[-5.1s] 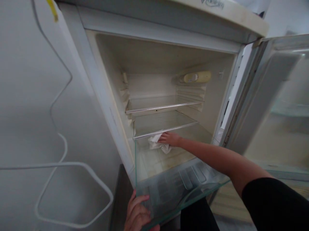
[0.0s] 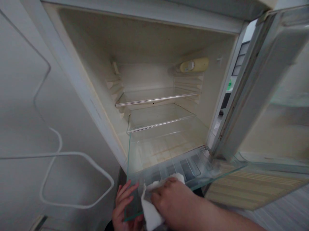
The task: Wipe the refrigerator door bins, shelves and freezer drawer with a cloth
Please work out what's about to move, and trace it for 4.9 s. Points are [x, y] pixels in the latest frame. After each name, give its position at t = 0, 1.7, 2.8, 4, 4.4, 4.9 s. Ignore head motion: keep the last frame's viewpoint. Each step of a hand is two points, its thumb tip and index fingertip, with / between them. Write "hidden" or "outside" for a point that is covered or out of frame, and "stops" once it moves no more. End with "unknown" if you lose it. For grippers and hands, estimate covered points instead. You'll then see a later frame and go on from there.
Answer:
white cleaning cloth: [157, 199] [182, 127] [191, 126] [175, 146] [193, 139] [192, 139]
clear green-tinted drawer: [171, 164] [158, 125] stops
left hand: [137, 211]/[134, 200] [155, 180]/[154, 166] [152, 181]/[155, 167] [161, 186]/[155, 168] [160, 186]/[154, 167] [156, 186]/[153, 167]
right hand: [155, 218]/[157, 207] [164, 130]/[171, 124] [183, 136]/[185, 124] [163, 154]/[163, 145] [187, 141]/[187, 137] [188, 141]/[187, 138]

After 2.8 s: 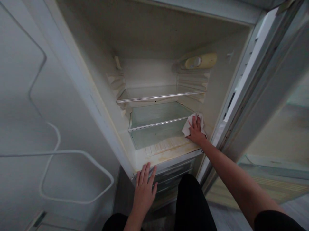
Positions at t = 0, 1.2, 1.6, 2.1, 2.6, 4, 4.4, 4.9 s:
white cleaning cloth: [194, 126] [177, 146] [196, 139] stops
left hand: [153, 182]/[156, 168] [162, 187]/[156, 168] [161, 186]/[155, 167] [157, 186]/[154, 167] [157, 183]/[153, 167] [168, 169]/[162, 155] stops
right hand: [186, 136]/[188, 124] [165, 154]/[164, 144] [190, 141]/[189, 137] [190, 142]/[189, 138] [190, 142]/[189, 138] [189, 141]/[189, 138] [189, 141]/[189, 137] [187, 144]/[188, 138]

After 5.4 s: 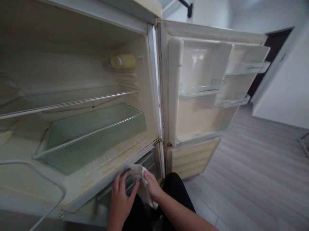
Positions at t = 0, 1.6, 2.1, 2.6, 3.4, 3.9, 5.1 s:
white cleaning cloth: [141, 181] [169, 179] [180, 137] [195, 80] [191, 105] [193, 94] [195, 94]
refrigerator door with clear bins: [212, 91] [212, 91] [207, 93] [220, 94] [228, 102] [225, 101] [223, 99]
left hand: [137, 184]/[129, 174] [193, 210]/[193, 185] [195, 143]/[192, 139] [191, 150]/[186, 149] [184, 157]/[178, 155] [188, 153]/[183, 152] [190, 152]/[184, 151]

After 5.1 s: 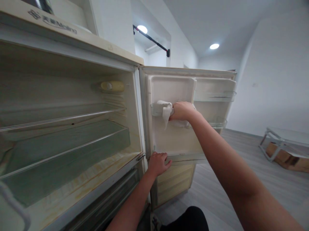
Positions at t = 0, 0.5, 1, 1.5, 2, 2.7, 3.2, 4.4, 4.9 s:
white cleaning cloth: [169, 112] [170, 112] [170, 112] [170, 112] [169, 111] [169, 113] [169, 113] [175, 111] [198, 81]
right hand: [167, 121]/[172, 112] [167, 120]/[172, 112] [167, 120]/[172, 113] [167, 119]/[173, 113] [167, 118]/[171, 113] [155, 111]/[154, 107] [153, 108]/[153, 108] [175, 113]/[176, 108] [185, 80]/[187, 71]

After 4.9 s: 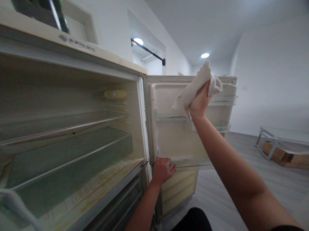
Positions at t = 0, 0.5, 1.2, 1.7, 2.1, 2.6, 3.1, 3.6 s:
white cleaning cloth: [199, 88] [163, 98] [174, 106] [174, 109] [172, 111] stops
right hand: [188, 87]/[187, 79] [162, 112]/[158, 99] [173, 112]/[174, 106] [172, 113]/[172, 110] [169, 115]/[166, 113] [166, 116]/[167, 115] stops

